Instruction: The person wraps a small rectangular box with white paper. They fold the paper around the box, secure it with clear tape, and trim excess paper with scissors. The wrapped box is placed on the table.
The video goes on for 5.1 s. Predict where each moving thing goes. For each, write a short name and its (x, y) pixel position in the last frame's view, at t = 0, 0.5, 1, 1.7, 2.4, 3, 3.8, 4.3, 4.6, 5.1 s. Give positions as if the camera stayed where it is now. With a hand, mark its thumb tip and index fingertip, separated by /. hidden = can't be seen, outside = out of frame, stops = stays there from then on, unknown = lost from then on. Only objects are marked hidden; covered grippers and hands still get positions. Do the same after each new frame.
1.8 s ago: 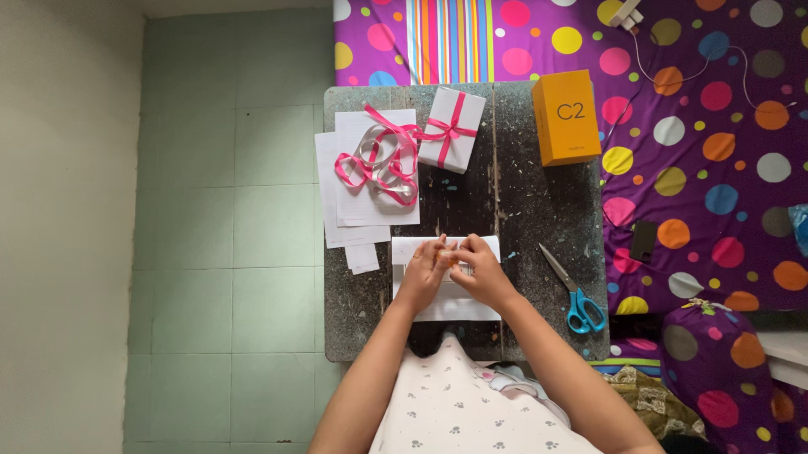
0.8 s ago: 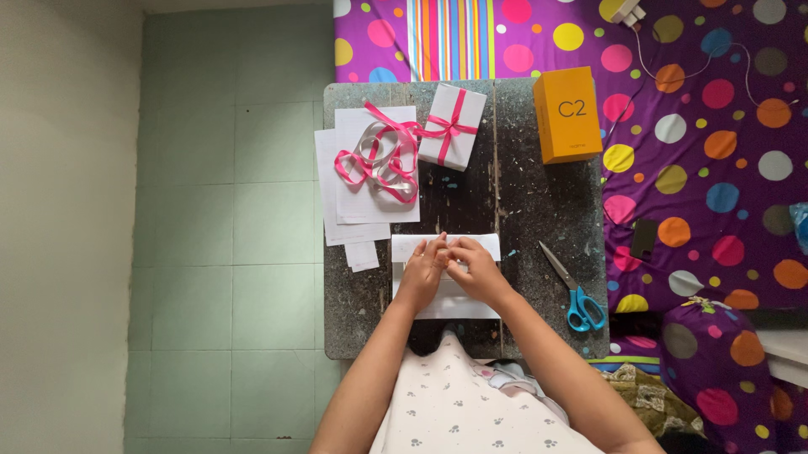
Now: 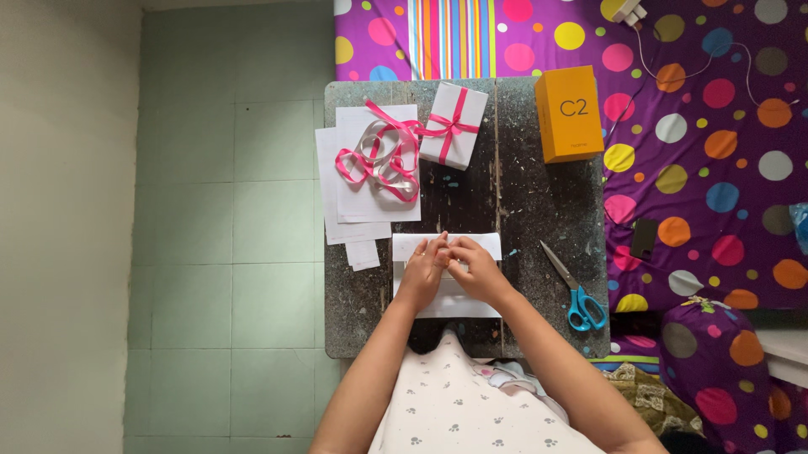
left hand: (443, 249)/(449, 244) (445, 250)/(449, 245) (449, 254)/(454, 235) (457, 266)/(446, 238) (457, 270)/(452, 244) (456, 268)/(449, 241) stops
right hand: (446, 262)/(442, 256) (446, 261)/(445, 255) (457, 255)/(453, 248) (450, 253)/(457, 243) (448, 255)/(454, 246) (447, 252)/(452, 242) (448, 250)/(454, 246) (448, 249)/(454, 244) (447, 246)/(455, 253) (464, 247)/(463, 240)

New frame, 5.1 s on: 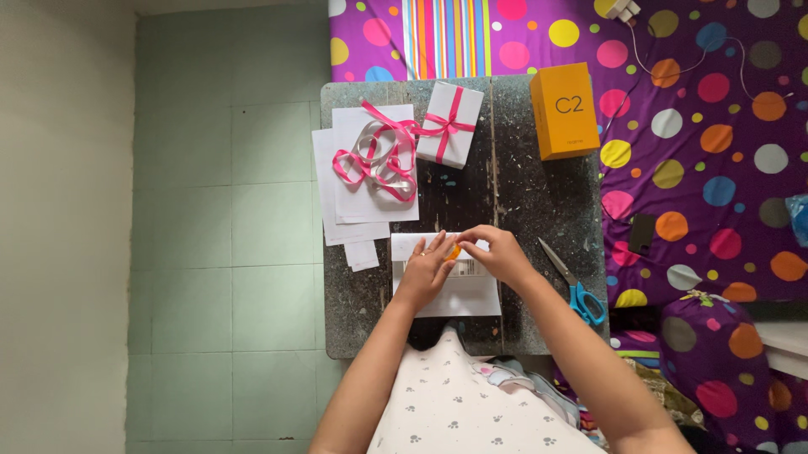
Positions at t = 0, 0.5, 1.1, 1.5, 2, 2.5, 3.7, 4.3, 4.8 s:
left hand: (454, 262)/(454, 236) (454, 260)/(452, 248) (456, 264)/(455, 247) (458, 270)/(458, 259) (462, 262)/(458, 257) (465, 258)/(458, 254) (457, 256)/(456, 240) stops
right hand: (461, 245)/(460, 239) (462, 243)/(463, 240) (471, 257)/(475, 257) (480, 256)/(486, 257) (479, 254)/(487, 255) (481, 255)/(487, 257) (489, 279)/(479, 255) (486, 279)/(477, 252) (566, 297)/(585, 278)

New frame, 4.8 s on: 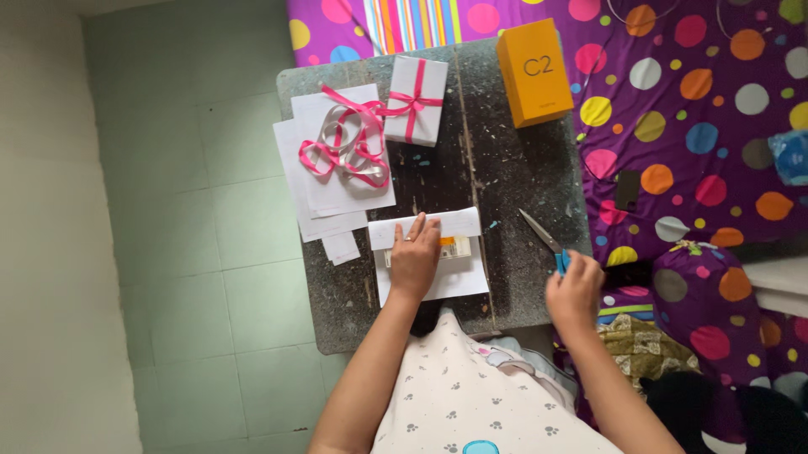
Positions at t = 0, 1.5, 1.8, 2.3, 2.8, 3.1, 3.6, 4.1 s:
blue-handled scissors: (559, 253) (479, 294) (477, 292) (475, 294) (471, 290) (468, 286) (553, 262) (554, 251)
right hand: (556, 273)/(573, 251) (502, 306)/(473, 311) (499, 303)/(470, 307) (497, 304)/(468, 309) (489, 302)/(465, 306) (484, 301)/(462, 302) (532, 287)/(556, 280) (462, 265)/(472, 228)

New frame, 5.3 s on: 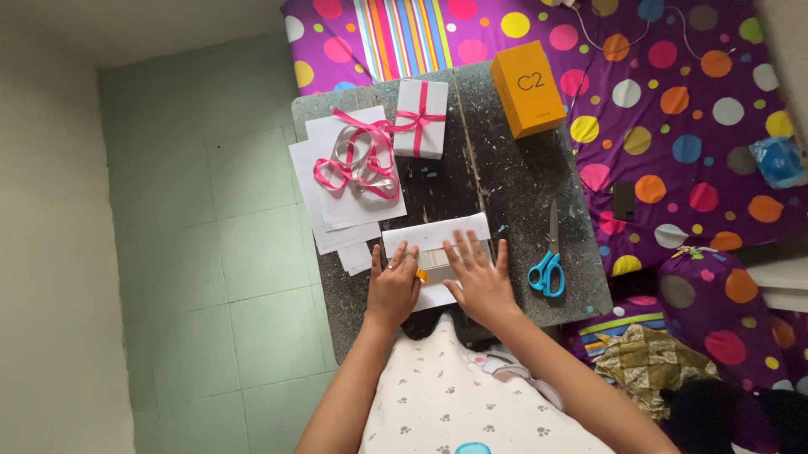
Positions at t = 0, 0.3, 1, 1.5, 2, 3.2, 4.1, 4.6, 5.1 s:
small orange tape roll: (420, 276) (410, 280) (412, 270) (441, 266) (443, 271) (411, 279) (414, 274) (416, 271) (422, 277)
blue-handled scissors: (553, 255) (553, 255) (553, 255) (553, 255) (553, 255) (553, 255) (554, 253) (498, 280) (488, 281)
left hand: (417, 276)/(416, 256) (404, 281)/(404, 260) (391, 268)/(409, 268) (442, 281)/(437, 271) (445, 286)/(440, 278) (431, 273)/(434, 260) (409, 267)/(407, 248) (427, 280)/(424, 253) (436, 285)/(432, 256)
right hand: (446, 279)/(445, 240) (451, 277)/(447, 246) (447, 274)/(441, 261) (450, 279)/(450, 255) (461, 265)/(459, 259) (490, 242)/(498, 231) (543, 273)/(558, 263) (522, 327)/(509, 282) (509, 322)/(501, 286)

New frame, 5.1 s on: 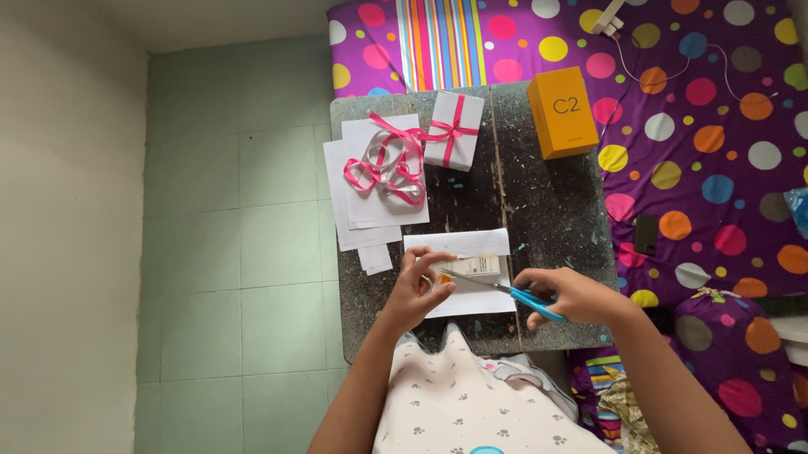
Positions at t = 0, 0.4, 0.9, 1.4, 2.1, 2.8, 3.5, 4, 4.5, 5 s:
small orange tape roll: (442, 279) (440, 279) (389, 282) stops
blue-handled scissors: (508, 290) (505, 290) (576, 268) (567, 271) stops
left hand: (455, 288)/(453, 260) (450, 286)/(446, 248) (405, 280)/(383, 252) (456, 276)/(472, 246) (448, 280)/(436, 244) (448, 280)/(445, 251) (442, 274)/(448, 258) (439, 273)/(453, 254) stops
right hand: (525, 333)/(519, 298) (519, 331)/(516, 298) (559, 295)/(594, 284) (473, 284)/(481, 243) (472, 282)/(465, 257) (477, 249)/(479, 249) (470, 257)/(475, 260) stops

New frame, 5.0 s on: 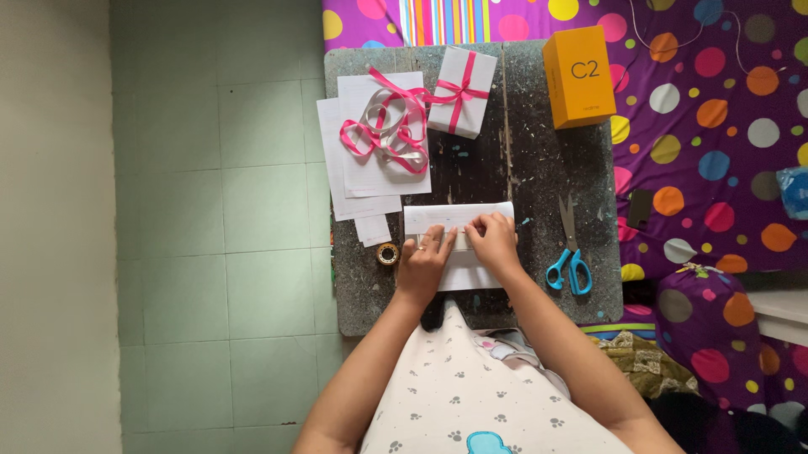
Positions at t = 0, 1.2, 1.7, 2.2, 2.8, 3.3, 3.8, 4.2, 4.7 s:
small orange tape roll: (388, 253) (388, 253) (388, 253) (388, 253) (379, 252) (445, 269) (459, 275) (456, 274) (443, 277)
left hand: (437, 249)/(453, 228) (439, 248)/(449, 230) (438, 247)/(448, 228) (406, 259)/(389, 240) (387, 265)/(364, 233) (442, 286)/(425, 246) (454, 294)/(456, 285) (469, 281)/(453, 282) (464, 281)/(465, 253)
right hand: (467, 229)/(473, 232) (457, 229)/(473, 232) (464, 229)/(500, 204) (554, 247)/(578, 232) (556, 255)/(579, 237) (461, 265)/(447, 246) (469, 266)/(467, 262) (476, 254)/(480, 250) (479, 246)/(490, 226)

